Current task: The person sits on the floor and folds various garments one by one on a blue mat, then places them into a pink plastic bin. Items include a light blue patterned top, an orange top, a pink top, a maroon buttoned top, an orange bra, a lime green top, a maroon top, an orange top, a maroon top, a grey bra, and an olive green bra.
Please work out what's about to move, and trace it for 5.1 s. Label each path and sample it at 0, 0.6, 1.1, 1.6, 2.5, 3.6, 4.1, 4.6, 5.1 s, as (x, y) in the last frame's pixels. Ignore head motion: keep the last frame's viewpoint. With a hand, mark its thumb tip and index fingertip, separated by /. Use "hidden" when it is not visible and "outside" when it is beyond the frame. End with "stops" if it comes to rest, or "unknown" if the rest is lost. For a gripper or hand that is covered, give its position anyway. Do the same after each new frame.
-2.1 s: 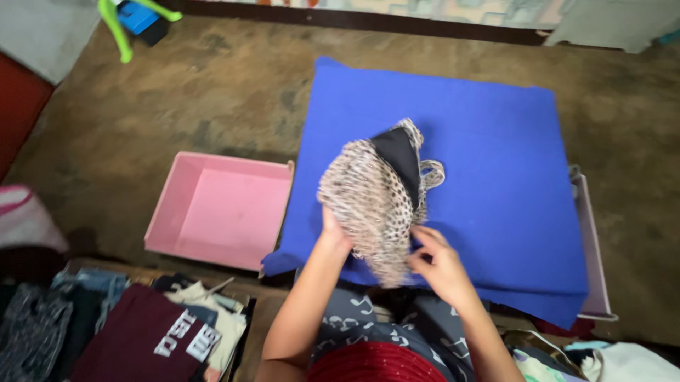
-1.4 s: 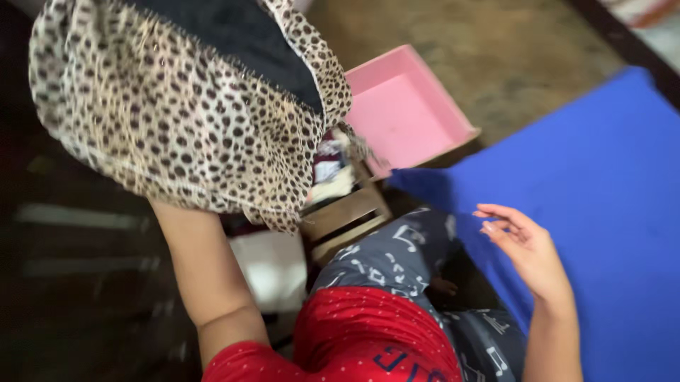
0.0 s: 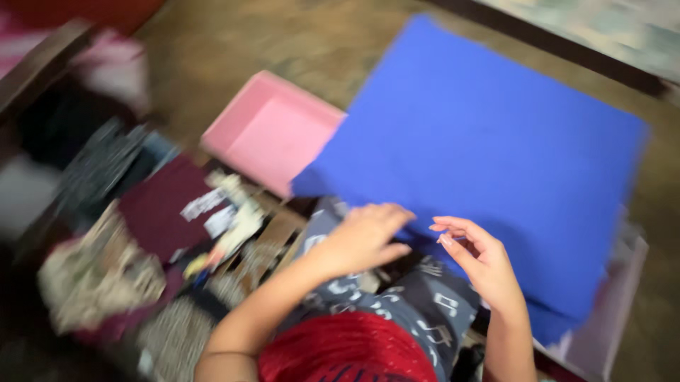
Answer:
light blue lace top: hidden outside (620, 264) (610, 269) outside (472, 185) (471, 190) (452, 189) (446, 176)
left hand: (403, 249)/(407, 215) (664, 285)/outside (665, 270)/(675, 263) (657, 268)/(657, 260) outside (388, 96)/(374, 104) (406, 140)/(406, 119) (365, 143)/(371, 122) (371, 154)/(371, 125)
right hand: (445, 241)/(439, 223) (660, 352)/(662, 343) (590, 274)/(598, 273) (583, 272)/(585, 268) outside (538, 198)/(544, 173) (562, 282)/(591, 261) (643, 357)/(628, 345) unknown

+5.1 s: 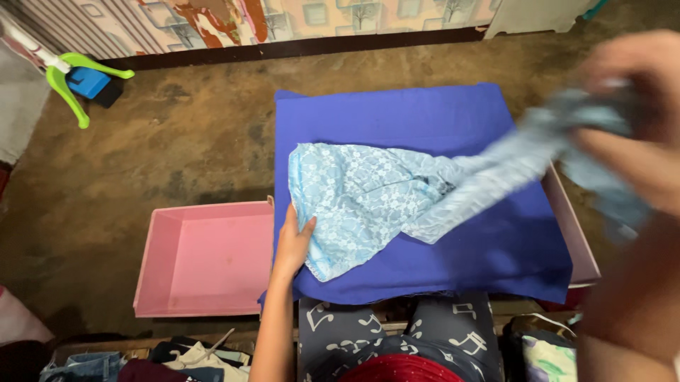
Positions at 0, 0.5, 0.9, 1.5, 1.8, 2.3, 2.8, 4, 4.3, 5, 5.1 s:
light blue lace top: (388, 202) (346, 206) (354, 203) (361, 207) (350, 211) (255, 342) outside hidden hidden hidden hidden
small white tape roll: hidden hidden hidden hidden hidden hidden hidden hidden (519, 191) (557, 192) (591, 201)
left hand: (314, 220)/(297, 194) (302, 237)/(269, 203) (301, 268)/(319, 253) (294, 193)/(275, 191) (318, 207)/(293, 217) outside/(174, 373) outside (575, 180)/(583, 166) (568, 177)/(576, 168) (571, 175)/(569, 172) (573, 175)/(571, 172)

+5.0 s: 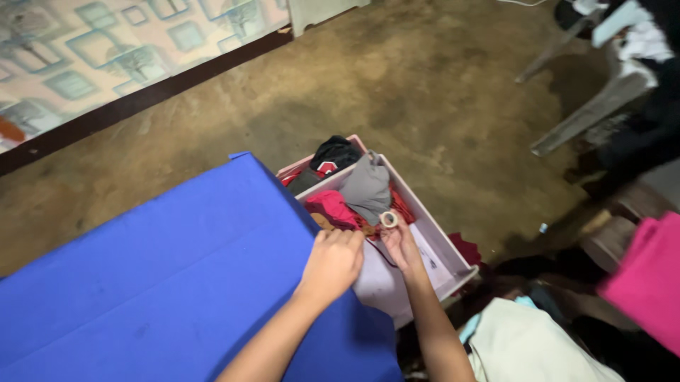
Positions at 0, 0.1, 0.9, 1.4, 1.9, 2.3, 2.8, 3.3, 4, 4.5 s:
small white tape roll: (389, 220) (414, 227) (571, 316) hidden hidden hidden hidden hidden hidden hidden
orange ribbed top: (367, 229) (367, 229) (367, 229) (367, 229) (367, 229) (367, 229) (375, 238) (384, 247) outside outside
left hand: (359, 248)/(357, 244) (361, 249)/(358, 246) (363, 256)/(356, 255) (423, 298)/(420, 288) (424, 294)/(419, 285) (378, 250)/(374, 243) (371, 231)/(364, 226) (375, 250)/(371, 214) outside unknown
right hand: (398, 221)/(391, 213) (423, 228)/(415, 218) (562, 330)/(573, 309) (576, 327)/(593, 322) (563, 318)/(592, 321) (430, 281)/(435, 271) (370, 229)/(361, 223) (399, 234)/(393, 230) outside outside

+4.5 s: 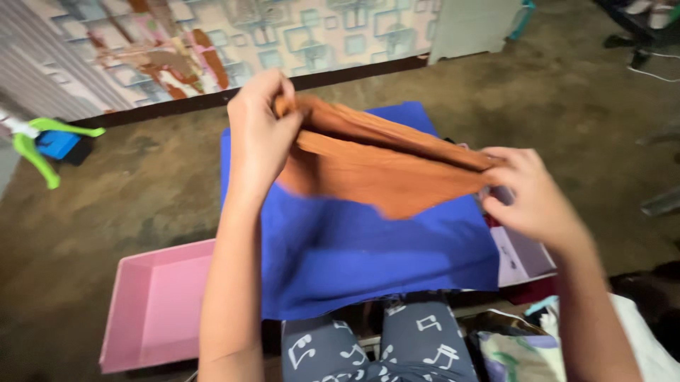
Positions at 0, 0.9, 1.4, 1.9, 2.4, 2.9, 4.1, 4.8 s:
orange ribbed top: (382, 159) (341, 216) (351, 218) (360, 212) (500, 271) outside hidden hidden
left hand: (301, 106)/(284, 101) (266, 271)/(264, 267) (289, 201)/(282, 193) (340, 224)/(336, 200) (454, 260)/(473, 246) outside (464, 176)/(467, 157) (461, 185)/(463, 165)
right hand: (484, 198)/(483, 186) (457, 246)/(456, 242) (423, 199)/(424, 178) (422, 211)/(417, 192) (513, 281)/(492, 266) outside (458, 198)/(459, 190) (437, 193)/(437, 177)

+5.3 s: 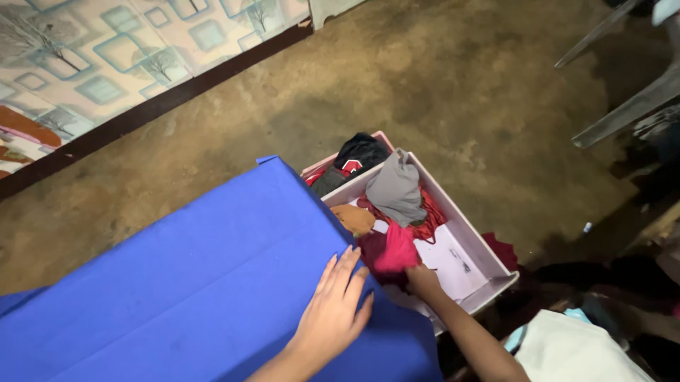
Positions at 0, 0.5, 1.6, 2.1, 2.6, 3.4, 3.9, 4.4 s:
hot pink top: (397, 249) (433, 230) outside outside outside outside outside outside
right hand: (404, 277)/(406, 271) (434, 256)/(443, 245) outside outside (462, 261)/(447, 255) (319, 381)/(316, 345) outside outside

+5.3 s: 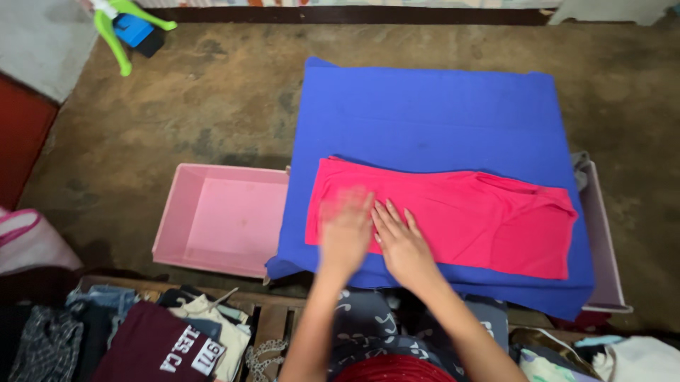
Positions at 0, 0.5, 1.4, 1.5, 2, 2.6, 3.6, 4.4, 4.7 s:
hot pink top: (441, 218) (444, 221) (442, 222) (442, 222) (442, 222) (442, 222) (422, 213) (369, 209) (492, 261)
left hand: (363, 224)/(360, 196) (357, 227)/(351, 201) (360, 207)/(346, 180) (389, 212)/(377, 185) (410, 225)/(403, 197) (456, 245)/(461, 217) (288, 228)/(290, 221) (311, 222)/(305, 213) (401, 229)/(400, 218)
right hand: (390, 239)/(386, 212) (560, 235)/(603, 228) (543, 221)/(562, 200) (534, 228)/(546, 211) (523, 285)/(544, 260) (522, 263)/(542, 239) (478, 221)/(490, 211) (415, 207)/(422, 207) (539, 274)/(535, 249)

